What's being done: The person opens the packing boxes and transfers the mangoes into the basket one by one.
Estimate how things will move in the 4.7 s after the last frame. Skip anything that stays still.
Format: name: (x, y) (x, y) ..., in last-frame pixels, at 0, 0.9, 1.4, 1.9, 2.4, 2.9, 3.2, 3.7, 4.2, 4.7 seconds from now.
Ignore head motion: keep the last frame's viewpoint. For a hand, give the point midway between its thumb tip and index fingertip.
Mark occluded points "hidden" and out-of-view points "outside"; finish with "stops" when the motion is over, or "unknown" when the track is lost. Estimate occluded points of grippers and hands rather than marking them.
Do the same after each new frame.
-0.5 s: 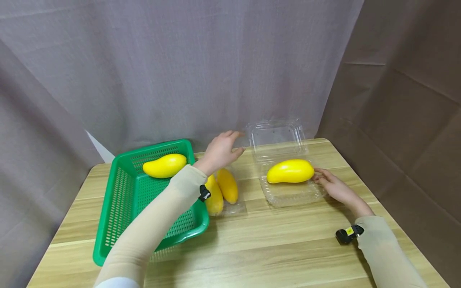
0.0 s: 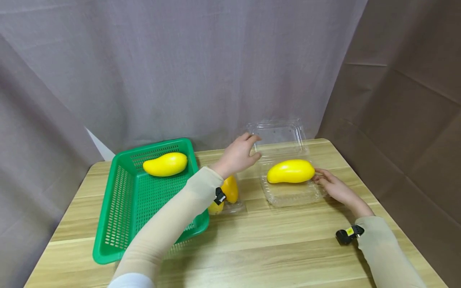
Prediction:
left hand: (269, 146) (294, 165) (302, 172) (299, 175) (297, 177) (292, 173) (294, 170) (292, 172) (290, 175) (291, 165)

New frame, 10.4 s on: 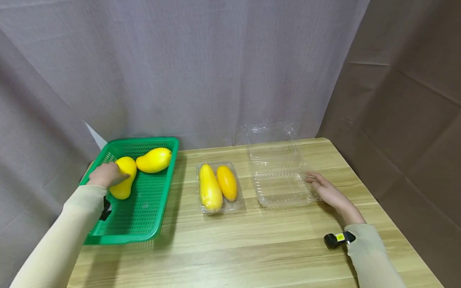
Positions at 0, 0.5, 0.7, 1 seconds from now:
green plastic basket: (127, 191) (118, 191) (115, 190) (114, 190)
large yellow mango: (154, 160) (149, 160) (146, 159) (144, 159)
large yellow mango: (124, 177) (119, 177) (116, 177) (115, 178)
left hand: (132, 174) (128, 174) (124, 173) (122, 173)

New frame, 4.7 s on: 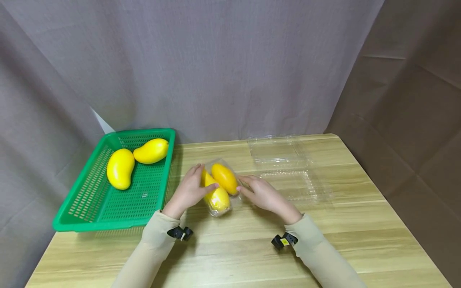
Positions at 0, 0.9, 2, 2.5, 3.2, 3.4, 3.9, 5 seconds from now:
large yellow mango: (215, 192) (217, 205) (221, 191) (223, 185) stops
small orange-yellow mango: (225, 178) (218, 187) (215, 176) (215, 170) stops
clear plastic clamshell box: (220, 187) (217, 199) (220, 186) (220, 180) stops
left hand: (219, 174) (217, 193) (219, 185) (220, 181) stops
right hand: (245, 181) (243, 179) (251, 181) (254, 184) (254, 187) (253, 187) (251, 192) (250, 192)

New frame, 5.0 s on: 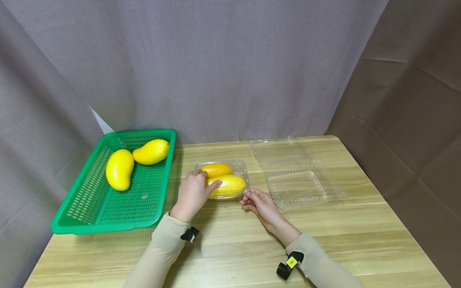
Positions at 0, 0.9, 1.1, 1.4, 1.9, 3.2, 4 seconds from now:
left hand: (222, 180) (221, 182) (219, 182) (216, 181) (215, 184) (212, 194) (202, 162)

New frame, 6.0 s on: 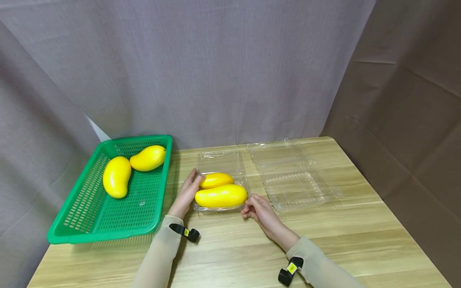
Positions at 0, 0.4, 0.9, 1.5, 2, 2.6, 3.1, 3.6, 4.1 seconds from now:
large yellow mango: (222, 196) (222, 196) (223, 196) (223, 195) (224, 195) (224, 195) (224, 193) (227, 187) (230, 192)
left hand: (208, 171) (209, 168) (231, 183) (237, 193) (240, 193) (240, 192) (239, 191) (236, 180) (241, 188)

